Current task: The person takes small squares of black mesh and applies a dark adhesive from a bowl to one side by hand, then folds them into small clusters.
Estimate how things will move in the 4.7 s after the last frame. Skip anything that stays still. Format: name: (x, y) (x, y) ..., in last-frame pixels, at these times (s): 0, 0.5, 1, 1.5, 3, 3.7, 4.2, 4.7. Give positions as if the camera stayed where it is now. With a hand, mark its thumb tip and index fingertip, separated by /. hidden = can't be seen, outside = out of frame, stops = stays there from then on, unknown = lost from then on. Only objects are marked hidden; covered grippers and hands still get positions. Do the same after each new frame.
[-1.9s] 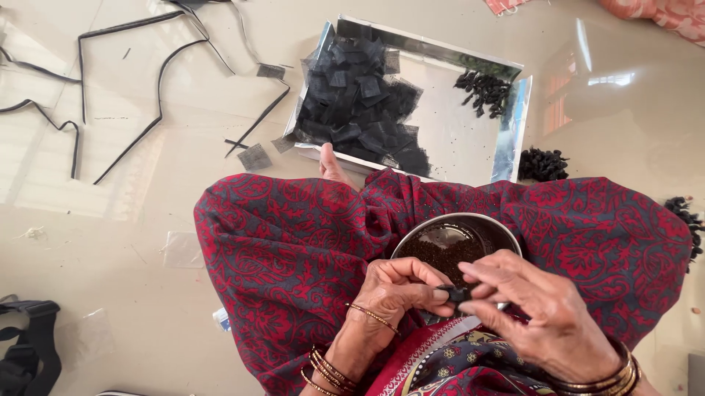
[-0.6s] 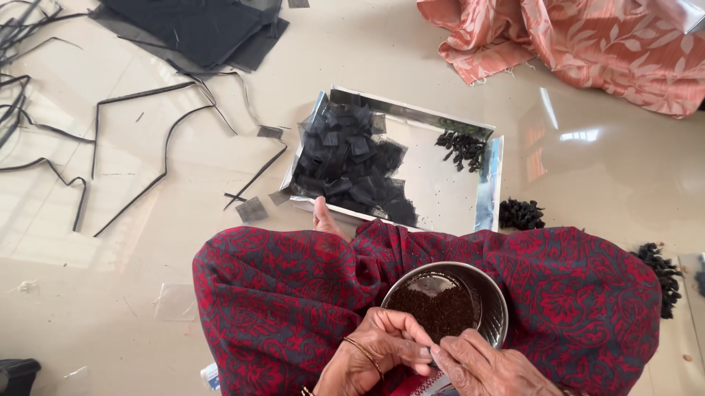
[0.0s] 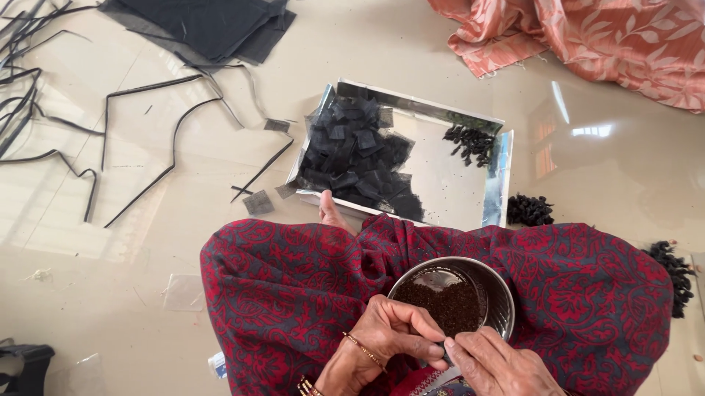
small black mesh piece: (446, 351) (444, 361) (444, 329) (445, 340) (433, 371) (453, 349) (449, 339) (453, 351)
left hand: (434, 353)/(437, 340) (435, 366)/(439, 354) (444, 344)/(443, 324) (432, 341)/(433, 335) (426, 366)/(426, 364) (441, 355)/(449, 347) (442, 331)/(435, 329) (445, 343)/(442, 339)
right hand: (470, 365)/(452, 335) (458, 369)/(455, 359) (454, 329)/(460, 330) (459, 350)/(445, 307) outside/(436, 353) (466, 339)/(470, 356) (471, 352)/(448, 308) (481, 375)/(462, 344)

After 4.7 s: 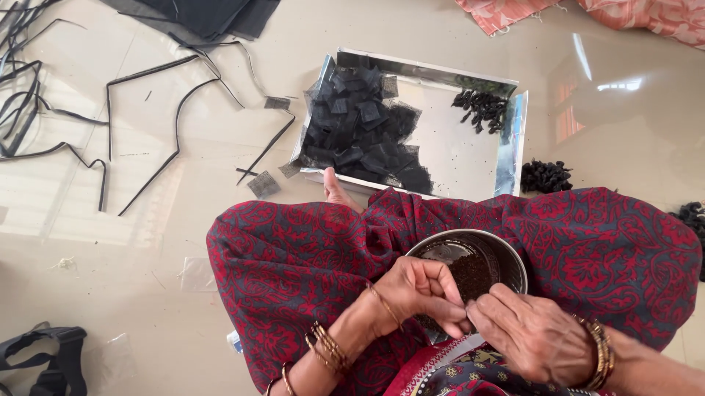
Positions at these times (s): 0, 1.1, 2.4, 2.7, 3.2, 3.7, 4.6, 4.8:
small black mesh piece: (466, 317) (476, 295) (459, 304) (470, 301) (461, 297) (473, 297) (486, 236) (468, 141)
left hand: (458, 309)/(454, 305) (464, 292)/(464, 289) (453, 307)/(449, 304) (464, 304)/(459, 299) (451, 300)/(449, 298) (451, 288)/(454, 288) (453, 236)/(452, 229) (454, 150)/(452, 148)
right hand: (496, 339)/(476, 309) (476, 288)/(479, 289) (465, 293)/(463, 304) (473, 294)/(469, 296) (463, 292)/(464, 296) (470, 296)/(476, 295) (482, 252)/(485, 236) (457, 296)/(456, 291)

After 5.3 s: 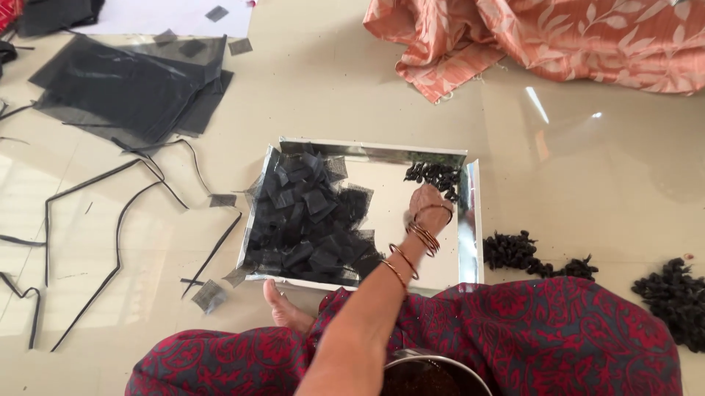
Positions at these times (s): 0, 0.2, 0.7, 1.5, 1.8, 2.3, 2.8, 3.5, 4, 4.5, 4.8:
small black mesh piece: (442, 222) (453, 215) (453, 215) (453, 215) (453, 215) (453, 215) (453, 215) (453, 215) (453, 215) (453, 215) hidden
small black mesh piece: hidden hidden hidden hidden hidden hidden (375, 234) (373, 223) (387, 208) (366, 209) (372, 348)
left hand: (447, 201)/(439, 198) (399, 217)/(395, 212) (383, 231)/(379, 224) (369, 231)/(368, 226) (367, 236)/(372, 225) (371, 233)/(372, 226) (371, 231)/(369, 231) (370, 217)/(369, 214) (379, 218)/(377, 200) (365, 210)/(358, 201) (365, 329)/(359, 317)

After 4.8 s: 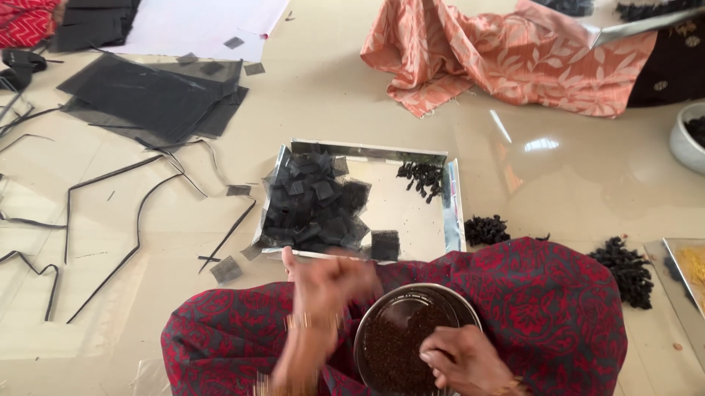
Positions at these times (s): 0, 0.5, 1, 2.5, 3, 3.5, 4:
small black mesh piece: (374, 288) (409, 352) (409, 361) (417, 358) (411, 346) (413, 346) (420, 353)
left hand: (370, 272)/(364, 266) (395, 346)/(401, 338) (400, 353)/(403, 348) (399, 356)/(402, 351) (393, 343)/(393, 341) (396, 344)/(398, 343) (390, 351)/(402, 346)
right hand: (427, 354)/(425, 355) (430, 355)/(427, 348) (422, 359)/(410, 349) (431, 352)/(424, 346) (434, 342)/(427, 339) (434, 346)/(427, 339) (446, 349)/(437, 344)

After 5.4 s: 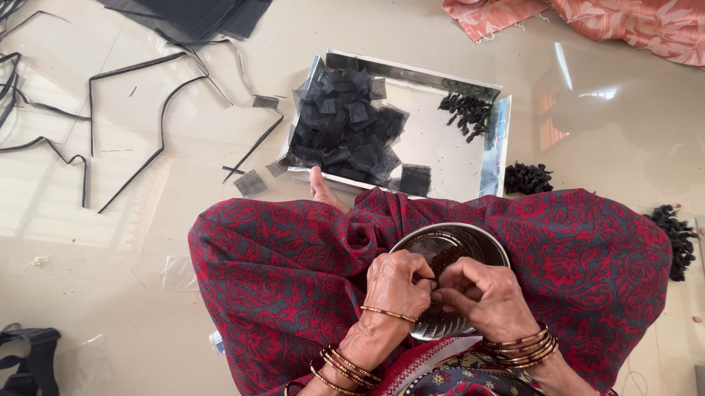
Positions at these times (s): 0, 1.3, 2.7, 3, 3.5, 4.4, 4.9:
small black mesh piece: (435, 290) (435, 288) (451, 306) (459, 322) (452, 297) (452, 308) (460, 342)
left hand: (427, 281)/(427, 274) (439, 293)/(437, 290) (442, 308)/(442, 309) (450, 335)/(447, 330) (445, 298)/(443, 300) (444, 308)/(441, 310) (454, 345)/(453, 344)
right hand: (440, 294)/(441, 284) (474, 321)/(432, 277) (484, 337)/(457, 292) (471, 326)/(473, 326) (466, 325)/(458, 280) (462, 336)/(458, 311) (471, 344)/(471, 334)

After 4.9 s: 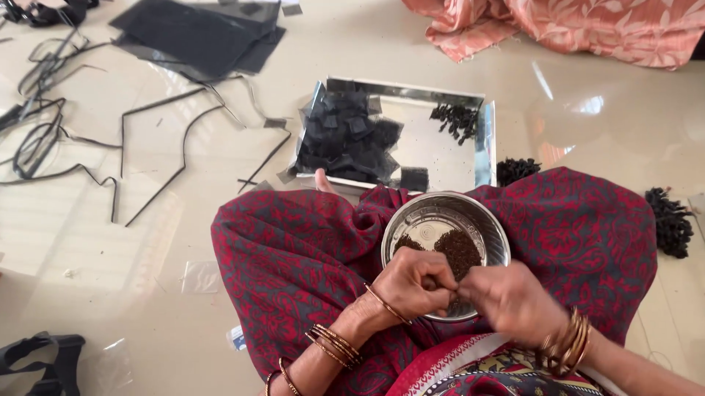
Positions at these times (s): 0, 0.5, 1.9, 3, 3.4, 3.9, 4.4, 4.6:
small black mesh piece: (457, 291) (446, 241) (460, 288) (449, 289) (452, 261) (466, 183) (473, 151) (473, 153)
left hand: (451, 292)/(450, 291) (444, 250)/(441, 250) (449, 284)/(450, 281) (432, 281)/(435, 286) (444, 285)/(444, 279) (431, 237)/(432, 233) (433, 241)/(437, 238) (421, 223)/(421, 219)
right hand: (468, 293)/(467, 286) (458, 254)/(454, 242) (489, 312)/(466, 276) (457, 294)/(461, 294) (460, 263)/(467, 280) (494, 161)/(495, 160) (482, 159)/(480, 158) (440, 178)/(443, 170)

